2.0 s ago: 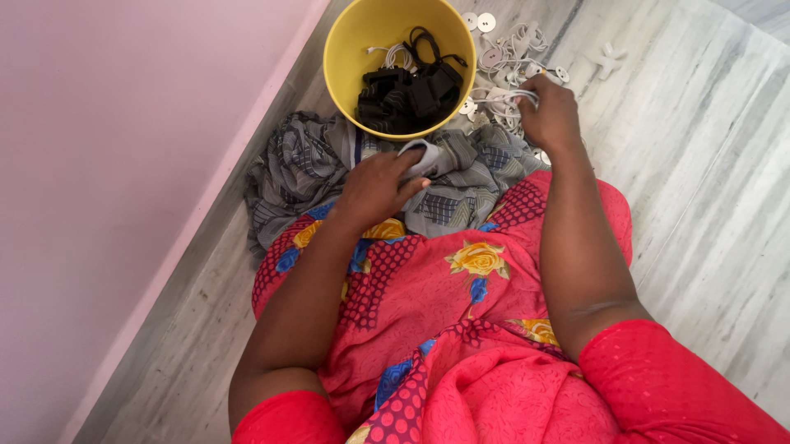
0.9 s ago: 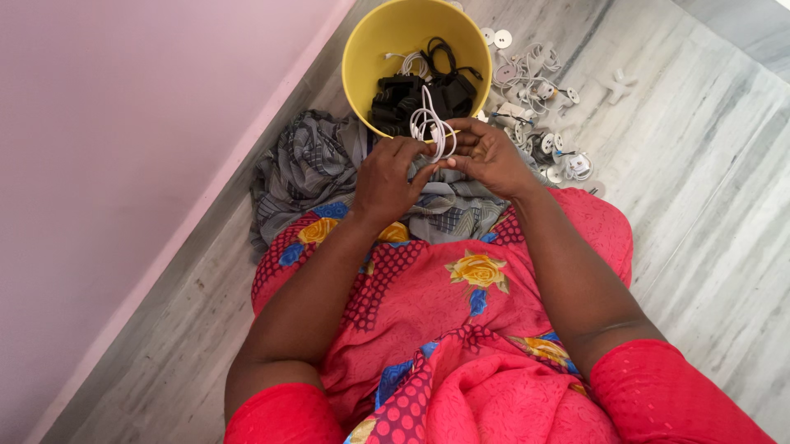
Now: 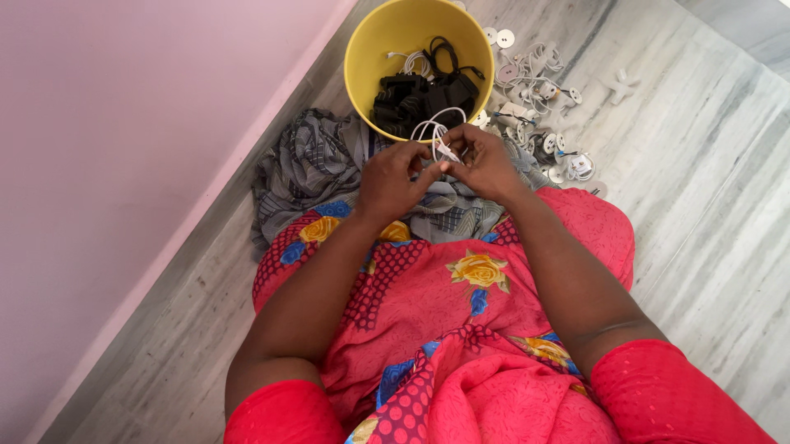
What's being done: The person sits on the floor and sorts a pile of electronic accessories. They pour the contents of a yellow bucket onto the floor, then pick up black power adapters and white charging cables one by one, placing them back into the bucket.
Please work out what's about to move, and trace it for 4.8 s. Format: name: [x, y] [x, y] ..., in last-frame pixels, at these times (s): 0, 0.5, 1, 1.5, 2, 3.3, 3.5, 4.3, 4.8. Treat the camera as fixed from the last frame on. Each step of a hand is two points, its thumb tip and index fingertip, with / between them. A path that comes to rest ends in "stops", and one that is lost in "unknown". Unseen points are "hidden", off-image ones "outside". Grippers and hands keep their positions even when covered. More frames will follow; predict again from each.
white charging cable: [439, 136] [433, 128] [409, 132] [427, 97] [348, 138] [359, 132] [391, 148] [404, 120] [439, 155]
left hand: [444, 166]/[426, 158] [430, 159]/[423, 152] [378, 130]/[371, 125] [311, 126]/[309, 111] [428, 200]/[416, 122] [432, 166]/[426, 162] [429, 159]/[419, 154] [382, 133]/[374, 130] [427, 179]/[427, 172]
right hand: [439, 165]/[444, 143] [441, 167]/[434, 149] [501, 122]/[503, 108] [611, 84]/[627, 85] [448, 189]/[445, 182] [448, 156]/[438, 144] [442, 165]/[428, 157] [486, 133]/[458, 125] [473, 138]/[469, 109]

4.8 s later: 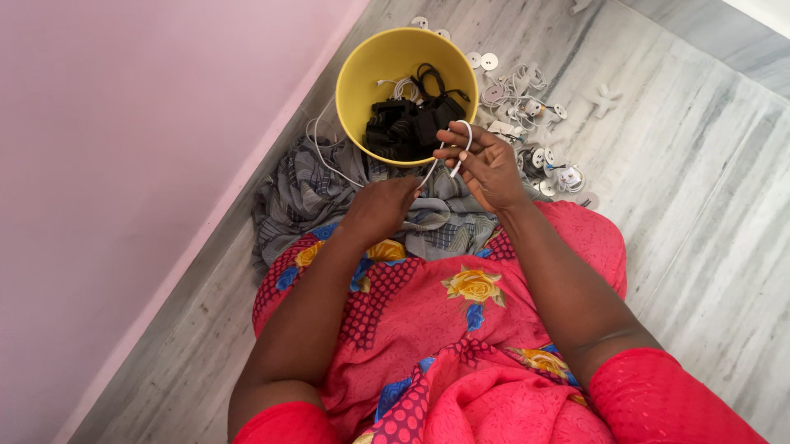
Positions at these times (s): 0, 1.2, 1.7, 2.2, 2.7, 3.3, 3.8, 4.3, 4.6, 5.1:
white charging cable: [430, 170] [409, 165] [454, 139] [469, 140] [416, 184] [446, 144] [444, 143] [422, 179] [470, 134] [481, 128]
left hand: [419, 193]/[419, 187] [398, 164]/[392, 160] [410, 188]/[425, 159] [426, 198]/[431, 180] [399, 178]/[389, 175] [412, 188]/[422, 163] [408, 183]/[408, 174] [401, 171]/[404, 162] [417, 185]/[425, 166] [435, 200]/[439, 183]
right hand: [461, 153]/[456, 126] [433, 176]/[413, 182] [484, 134]/[465, 119] [481, 135]/[479, 109] [436, 190]/[413, 197] [472, 152]/[455, 130] [443, 160]/[436, 131] [445, 177]/[416, 181] [495, 137]/[477, 117] [482, 131]/[485, 106]

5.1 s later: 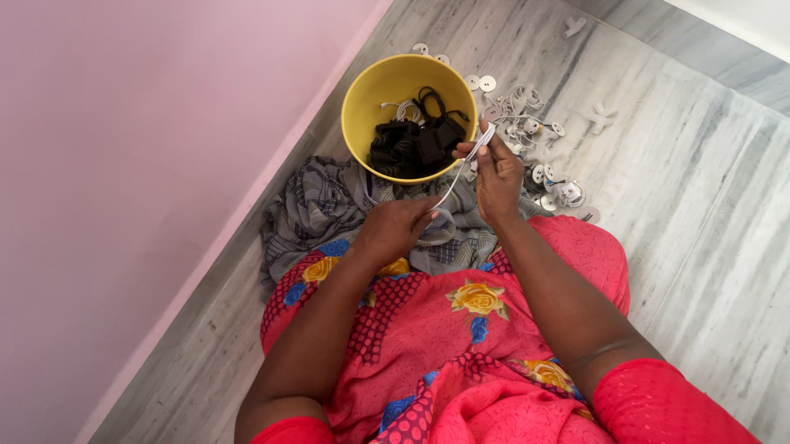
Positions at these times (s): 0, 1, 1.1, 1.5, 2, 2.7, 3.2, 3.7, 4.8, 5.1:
white charging cable: [479, 146] [431, 192] [438, 183] [463, 153] [456, 159] [472, 150] [453, 152] [440, 153] [433, 191] [424, 186]
left hand: [436, 215]/[439, 198] [407, 184]/[408, 178] [410, 185]/[414, 173] [422, 207]/[434, 177] [428, 213]/[433, 192] [433, 214]/[435, 195] [447, 204]/[435, 188] [407, 187]/[392, 174] [433, 201]/[435, 170] [416, 184]/[414, 167]
right hand: [480, 148]/[482, 125] [456, 181]/[429, 191] [469, 171]/[440, 174] [482, 154]/[466, 136] [482, 157]/[457, 143] [488, 155]/[483, 132] [468, 165]/[469, 141] [453, 170]/[452, 151] [441, 186]/[432, 199] [436, 193]/[426, 177]

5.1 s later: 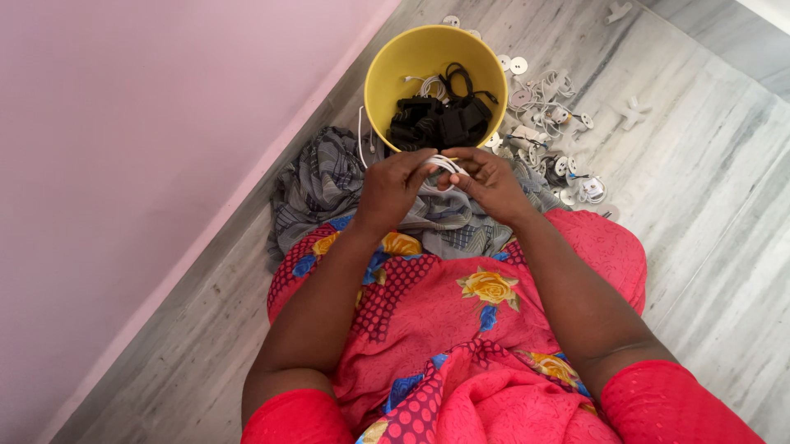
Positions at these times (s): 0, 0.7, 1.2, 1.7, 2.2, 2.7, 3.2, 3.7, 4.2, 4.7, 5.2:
white charging cable: [442, 169] [448, 177] [453, 192] [452, 193] [445, 178] [444, 186] [448, 186] [450, 175] [445, 177] [442, 171] [432, 167]
left hand: [435, 167]/[434, 148] [430, 170]/[441, 156] [431, 183]/[449, 171] [439, 185]/[449, 171] [441, 180]/[450, 166] [435, 184]/[439, 163] [435, 173]/[430, 162] [445, 187]/[440, 169] [429, 184]/[433, 155] [433, 180]/[430, 158] [421, 170]/[414, 153]
right hand: [454, 178]/[445, 160] [476, 175]/[454, 164] [465, 183]/[441, 186] [466, 199]/[452, 191] [452, 177]/[456, 166] [452, 176]/[446, 168] [468, 180]/[461, 184] [463, 167]/[460, 168] [455, 164]/[456, 165] [452, 170]/[460, 168] [443, 190]/[452, 182]

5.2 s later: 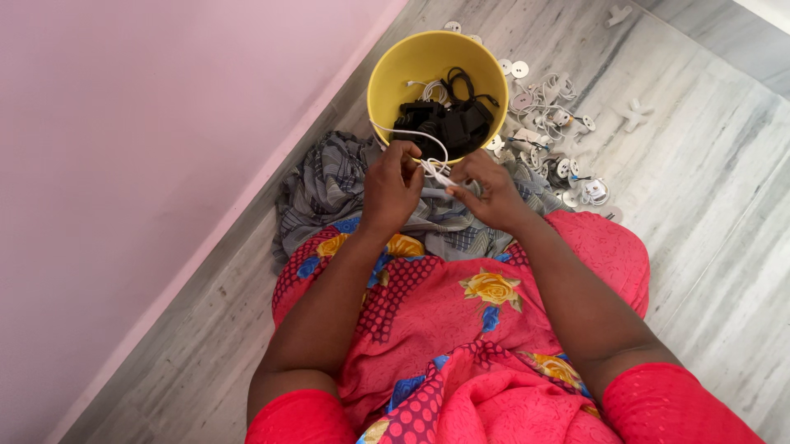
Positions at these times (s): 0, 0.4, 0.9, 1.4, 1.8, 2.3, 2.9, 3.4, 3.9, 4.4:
white charging cable: [434, 166] [434, 166] [457, 149] [472, 144] [466, 146] [488, 129] [459, 171] [442, 179] [457, 160] [446, 169]
left hand: [424, 170]/[416, 153] [421, 171]/[413, 145] [409, 182]/[407, 190] [409, 192]/[414, 200] [424, 188]/[432, 139] [371, 163]/[377, 152] [344, 133]/[347, 125] [408, 144]/[410, 137] [371, 194]/[395, 166] [439, 177]/[435, 144]
right hand: [446, 189]/[454, 182] [447, 194]/[452, 187] [477, 167]/[480, 164] [489, 155]/[494, 148] [485, 158]/[490, 157] [506, 134]/[508, 133] [488, 153]/[477, 155] [474, 162]/[464, 164] [481, 153]/[472, 149] [468, 168]/[453, 163]

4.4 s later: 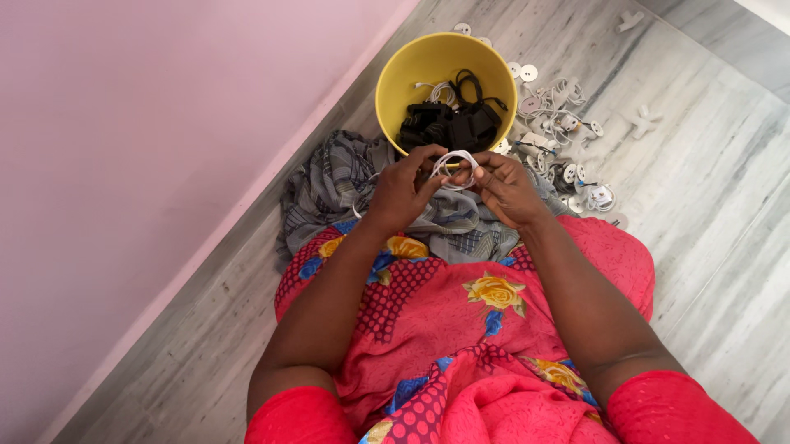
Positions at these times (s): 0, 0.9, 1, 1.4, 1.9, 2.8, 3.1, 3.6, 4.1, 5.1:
white charging cable: [456, 170] [447, 169] [440, 181] [452, 174] [453, 171] [447, 177] [448, 174] [452, 173] [459, 157] [476, 140]
left hand: [449, 178]/[446, 144] [437, 188]/[437, 182] [437, 180]/[435, 174] [442, 170]/[448, 161] [453, 184]/[443, 165] [438, 174]/[438, 154] [442, 169]/[434, 157] [444, 168]/[433, 163] [447, 172]/[449, 160] [421, 166]/[434, 172]
right hand: [478, 170]/[463, 164] [451, 185]/[448, 174] [449, 189]/[446, 179] [471, 171]/[460, 170] [467, 166]/[459, 164] [463, 166]/[451, 169] [467, 167]/[454, 168] [474, 162]/[460, 166] [482, 153]/[469, 155] [488, 144]/[488, 140]

